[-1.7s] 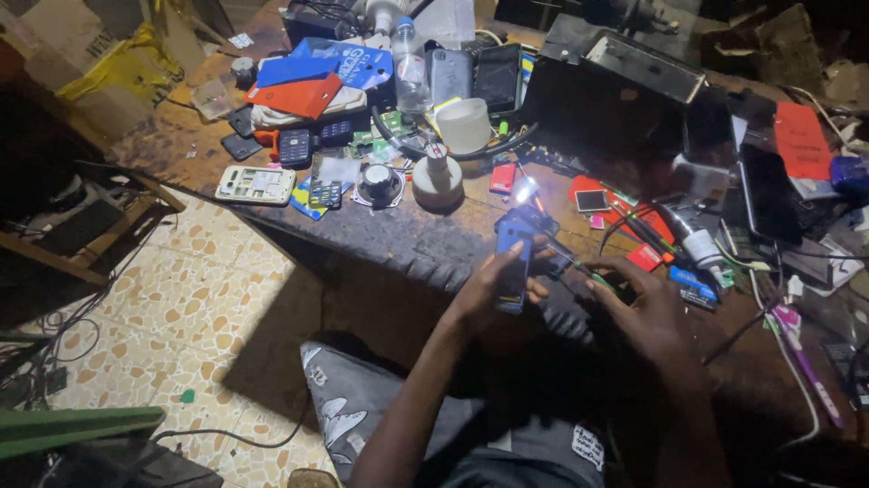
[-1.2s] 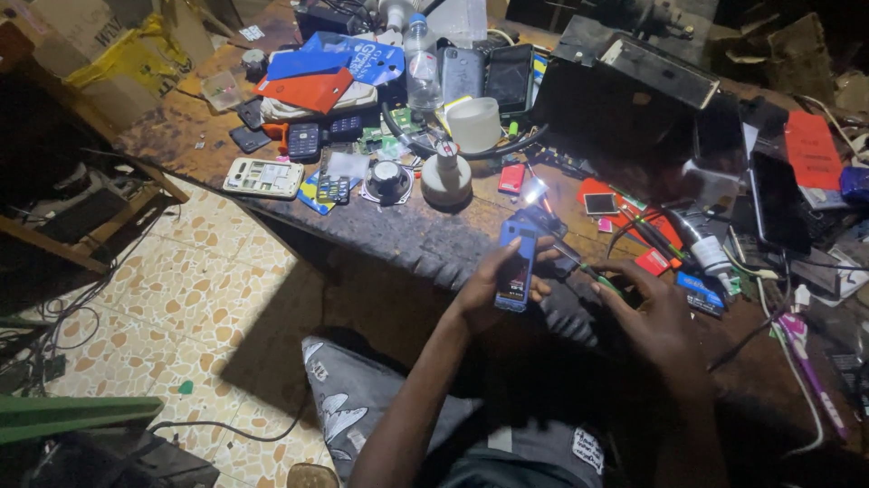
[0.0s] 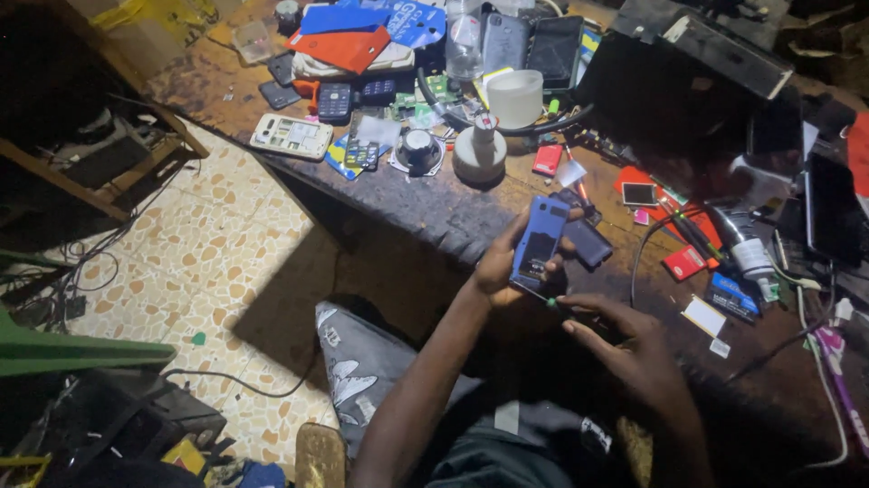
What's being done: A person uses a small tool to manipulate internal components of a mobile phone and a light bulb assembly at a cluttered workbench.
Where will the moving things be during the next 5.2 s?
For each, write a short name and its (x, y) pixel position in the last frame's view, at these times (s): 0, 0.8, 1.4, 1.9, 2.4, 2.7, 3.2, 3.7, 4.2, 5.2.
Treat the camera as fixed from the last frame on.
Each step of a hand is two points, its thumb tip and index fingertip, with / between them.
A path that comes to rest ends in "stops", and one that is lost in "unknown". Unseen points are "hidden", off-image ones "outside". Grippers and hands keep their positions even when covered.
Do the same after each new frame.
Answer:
blue keypad phone: (538, 244) (537, 244) (531, 238) (518, 276) (511, 281) (520, 286) (512, 275) (487, 204) (509, 190) (507, 196)
green-handled screwdriver: (568, 310) (567, 311) (579, 314) (601, 333) (594, 336) (589, 337) (616, 315) (588, 258) (584, 256) (576, 257)
left hand: (527, 207)/(578, 212) (526, 205)/(578, 211) (500, 201)/(560, 194) (546, 286)/(548, 274) (545, 293)/(543, 276) (549, 297)/(544, 282) (540, 283)/(539, 269) (464, 165)/(512, 179) (518, 163)/(531, 181) (509, 168)/(525, 181)
right hand: (566, 329)/(559, 303) (563, 330)/(555, 304) (582, 333)/(578, 307) (598, 345)/(596, 322) (593, 353)/(590, 331) (590, 356)/(587, 334) (624, 320)/(655, 318) (597, 254)/(625, 256) (583, 250)/(614, 256) (580, 255)/(607, 258)

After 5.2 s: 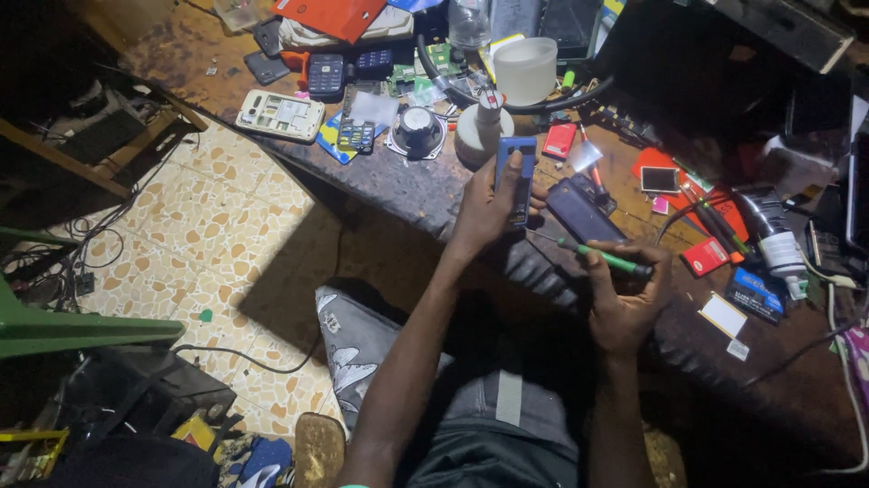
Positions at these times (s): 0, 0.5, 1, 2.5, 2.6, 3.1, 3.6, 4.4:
left hand: (517, 153)/(536, 166) (526, 154)/(539, 169) (535, 160)/(534, 172) (544, 159)/(543, 166) (542, 159)/(544, 166) (539, 160)/(538, 168) (539, 159)/(538, 172) (547, 161)/(544, 164)
right hand: (594, 249)/(624, 253) (595, 249)/(613, 252) (587, 254)/(598, 258) (592, 250)/(604, 248) (586, 253)/(606, 249) (590, 250)/(603, 254) (586, 250)/(608, 251) (580, 254)/(610, 252)

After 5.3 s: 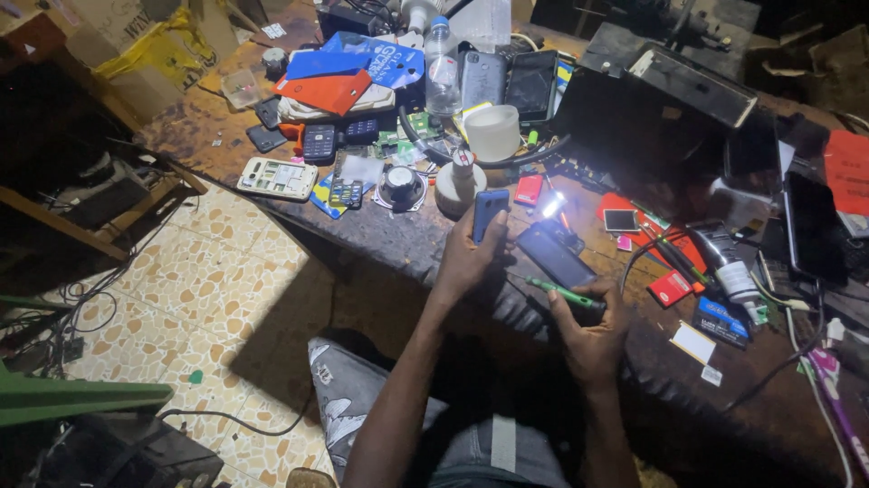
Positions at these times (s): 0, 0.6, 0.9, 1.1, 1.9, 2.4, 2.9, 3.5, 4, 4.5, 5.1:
right hand: (552, 293)/(579, 291) (553, 294)/(572, 290) (554, 293)/(574, 292) (551, 296)/(575, 291) (560, 287)/(580, 282) (555, 293)/(578, 286) (557, 289)/(577, 285) (561, 291)/(562, 302) (576, 292)/(571, 293) (553, 302)/(563, 299) (545, 297)/(562, 298)

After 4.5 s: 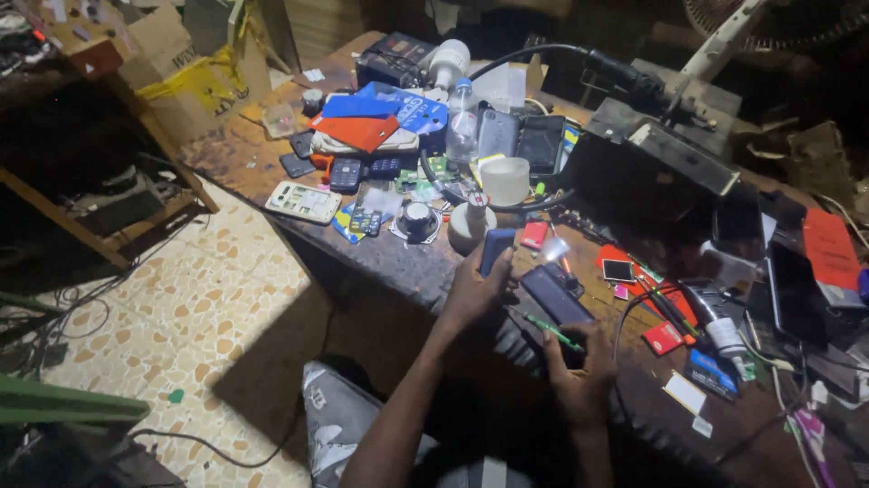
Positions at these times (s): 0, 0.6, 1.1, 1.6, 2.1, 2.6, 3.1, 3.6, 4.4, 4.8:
green-handled screwdriver: (547, 329) (551, 336) (547, 331) (547, 330) (544, 332) (543, 332) (590, 332) (615, 328) (593, 340) (538, 327)
left hand: (510, 250)/(517, 246) (507, 242)/(509, 247) (511, 247)/(518, 254) (511, 246)/(516, 251) (509, 246)/(516, 250) (510, 245)/(515, 252) (505, 247)/(512, 251) (486, 242)/(509, 251) (476, 239)/(506, 248) (474, 235)/(504, 249)
right hand: (551, 335)/(561, 333) (544, 331)/(560, 334) (538, 337)/(561, 333) (538, 333)/(562, 325) (537, 337)/(559, 327) (534, 335)/(550, 332) (582, 333)/(599, 329) (616, 330)/(630, 327) (592, 346)/(608, 339) (539, 336)/(553, 327)

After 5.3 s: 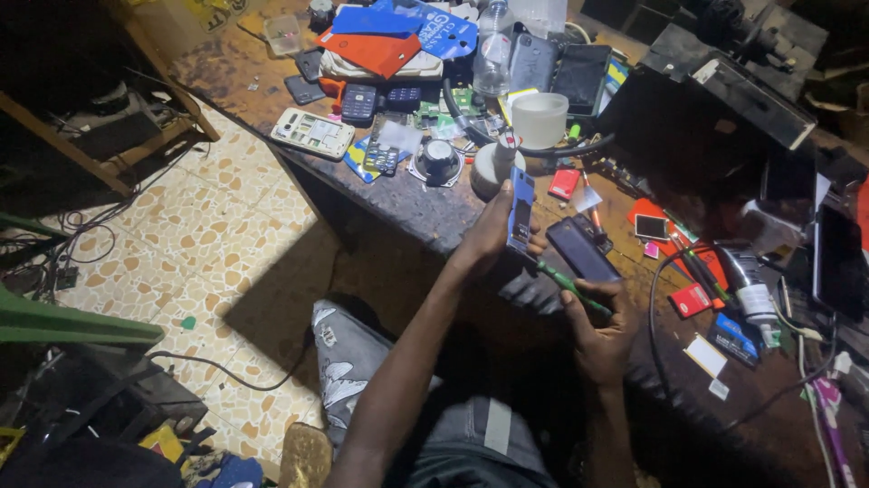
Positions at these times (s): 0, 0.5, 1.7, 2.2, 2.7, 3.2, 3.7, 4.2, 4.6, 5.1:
blue keypad phone: (520, 211) (521, 211) (543, 220) (525, 217) (516, 209) (508, 206) (507, 208) (514, 212) stops
green-handled screwdriver: (562, 281) (562, 281) (558, 299) (557, 297) (550, 287) (538, 279) (535, 280) (600, 280) (593, 276) (592, 278)
left hand: (507, 180)/(535, 200) (506, 180)/(534, 198) (541, 192)/(554, 201) (522, 199)/(536, 187) (482, 183)/(537, 176) (467, 178)/(532, 179) (452, 182)/(533, 183) (541, 227)/(538, 203) (547, 234)/(539, 205) (545, 241)/(538, 203)
right hand: (564, 290)/(581, 282) (563, 293)/(580, 285) (554, 300)/(568, 296) (562, 302)/(573, 301) (557, 293)/(581, 281) (536, 297)/(555, 293) (545, 303)/(558, 285) (600, 289)/(623, 290) stops

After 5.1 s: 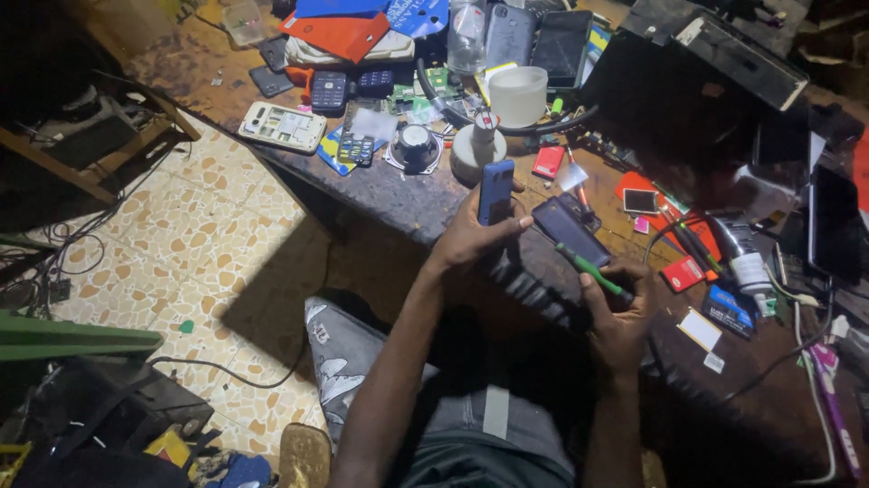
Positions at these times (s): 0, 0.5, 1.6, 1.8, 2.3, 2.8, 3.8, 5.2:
green-handled screwdriver: (581, 262) (583, 267) (577, 268) (576, 267) (578, 268) (577, 270) (573, 279) (555, 278)
left hand: (529, 226)/(520, 187) (535, 225)/(535, 195) (537, 228)/(534, 218) (532, 219)/(529, 206) (534, 215)/(536, 193) (538, 225)/(534, 217) (483, 170)/(528, 192) (506, 172)/(528, 193)
right hand: (584, 272)/(608, 272) (592, 275)/(615, 274) (586, 277)/(602, 274) (588, 276)/(602, 271) (586, 277)/(598, 272) (588, 278)/(600, 275) (585, 284)/(595, 281) (556, 283)/(572, 267)

